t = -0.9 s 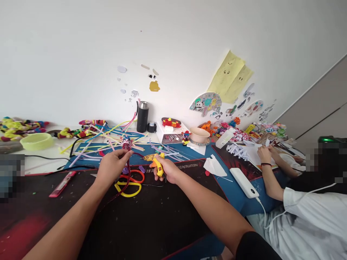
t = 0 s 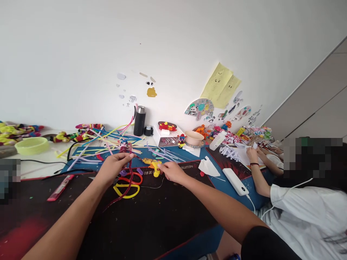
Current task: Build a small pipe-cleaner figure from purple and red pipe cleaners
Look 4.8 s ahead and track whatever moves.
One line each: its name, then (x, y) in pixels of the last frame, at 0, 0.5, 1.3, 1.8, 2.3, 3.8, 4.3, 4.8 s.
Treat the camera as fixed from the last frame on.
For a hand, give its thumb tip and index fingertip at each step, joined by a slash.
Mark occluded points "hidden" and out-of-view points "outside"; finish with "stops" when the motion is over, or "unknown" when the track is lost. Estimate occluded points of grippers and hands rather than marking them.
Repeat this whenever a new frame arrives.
yellow hot glue gun: (153, 165) (157, 163) (163, 159) stops
dark red pipe-cleaner figure: (125, 152) (130, 153) (135, 152) (134, 153) (145, 149) (138, 155) stops
small purple pipe-cleaner coil: (140, 171) (140, 171) (140, 171) (140, 171) (140, 171) (132, 150) (132, 152) (133, 154)
left hand: (137, 154)/(134, 160) (139, 157)/(140, 159) (141, 158)/(139, 159) (141, 160)/(136, 165) (133, 154)/(129, 151) stops
right hand: (155, 163)/(161, 174) (140, 158)/(139, 165) (137, 161)/(141, 166) (140, 162)/(143, 169) (146, 146)/(148, 152) (139, 159)/(143, 163) (141, 157)/(144, 162) (141, 157)/(145, 161)

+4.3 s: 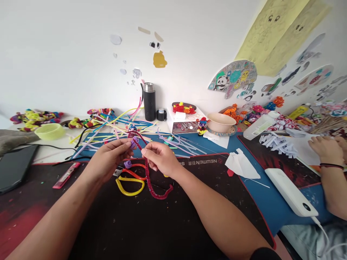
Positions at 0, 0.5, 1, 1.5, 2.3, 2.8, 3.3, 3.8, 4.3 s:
small purple pipe-cleaner coil: (133, 142) (133, 144) (134, 143) (133, 145) (128, 152) (128, 152) (131, 154) (129, 156) (131, 157)
left hand: (134, 144)/(133, 143) (133, 144)/(132, 142) (133, 145)/(133, 140) (133, 144)/(133, 145) (133, 143)/(130, 146) (134, 143)/(129, 146) (138, 146)/(134, 148) (135, 150)/(133, 149) (137, 150)/(136, 153)
right hand: (138, 151)/(145, 157) (141, 149)/(147, 155) (140, 150)/(147, 156) (139, 154)/(146, 161) (138, 158)/(144, 162) (135, 155)/(139, 159) (131, 162)/(138, 162) (133, 160)/(140, 162) (135, 160)/(140, 161)

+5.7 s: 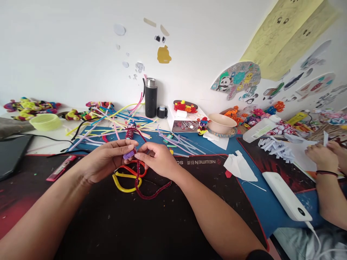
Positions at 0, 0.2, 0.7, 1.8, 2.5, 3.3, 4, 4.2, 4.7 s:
small purple pipe-cleaner coil: (129, 155) (129, 154) (131, 155) (133, 149) (133, 150) hidden hidden hidden hidden
left hand: (135, 148)/(136, 146) (135, 148)/(133, 146) (138, 148)/(134, 149) (134, 143)/(135, 136) (138, 149)/(143, 148) (135, 145)/(140, 145) (134, 146)/(138, 144) (135, 147)/(140, 145) (137, 150)/(143, 146)
right hand: (133, 156)/(138, 157) (133, 156)/(137, 155) (133, 156)/(134, 150) (136, 150)/(140, 153) (132, 150)/(139, 155) (138, 145)/(139, 152) (138, 143)/(140, 152) (138, 143)/(140, 153) (142, 142)/(141, 151)

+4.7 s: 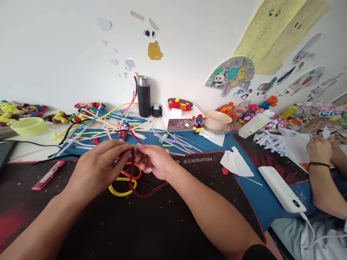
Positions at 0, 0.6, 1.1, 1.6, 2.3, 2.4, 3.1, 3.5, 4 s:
small purple pipe-cleaner coil: hidden hidden hidden (115, 148) (116, 148) (117, 148) (118, 148) (118, 148) (120, 154)
left hand: (129, 151)/(135, 148) (127, 150)/(134, 145) (125, 149)/(130, 148) (123, 147)/(126, 145) (124, 148)/(126, 147) (128, 149)/(128, 146) (126, 148)/(125, 146) (126, 147)/(125, 146) (129, 151)/(126, 149)
right hand: (135, 143)/(134, 152) (131, 145)/(136, 155) (128, 147)/(134, 157) (132, 143)/(136, 151) (123, 152)/(129, 161) (125, 151)/(131, 159) (125, 149)/(131, 160) (119, 157)/(130, 161) (118, 158)/(130, 162)

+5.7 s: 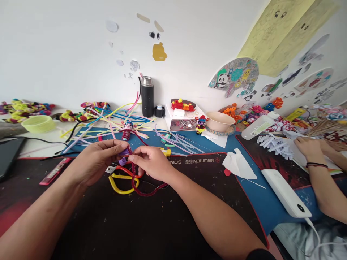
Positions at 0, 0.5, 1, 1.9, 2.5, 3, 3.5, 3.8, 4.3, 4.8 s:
small purple pipe-cleaner coil: (124, 153) (124, 154) (124, 154) (126, 147) (128, 147) (126, 148) stops
left hand: (132, 149)/(127, 149) (132, 152)/(127, 149) (131, 147)/(126, 148) (122, 138)/(121, 130) (130, 150)/(136, 143) (129, 149)/(132, 147) (128, 148)/(132, 143) (128, 149)/(132, 146) (129, 146)/(129, 145) (136, 147)/(131, 152)
right hand: (127, 156)/(131, 161) (125, 158)/(131, 162) (123, 158)/(131, 164) (128, 154)/(132, 158) (126, 151)/(133, 157) (125, 152)/(132, 158) (124, 150)/(131, 161) (124, 150)/(131, 161) (127, 148)/(132, 159) (128, 150)/(133, 159)

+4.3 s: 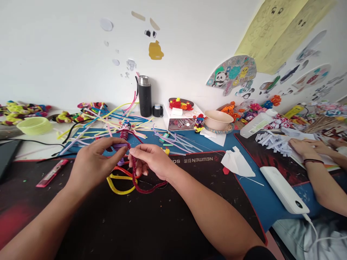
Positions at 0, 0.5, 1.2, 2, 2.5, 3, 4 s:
left hand: (126, 146)/(126, 145) (133, 148)/(128, 152) (133, 147)/(130, 153) (133, 148)/(129, 152) (135, 147)/(132, 150) (133, 151)/(133, 143) (129, 147)/(132, 149)

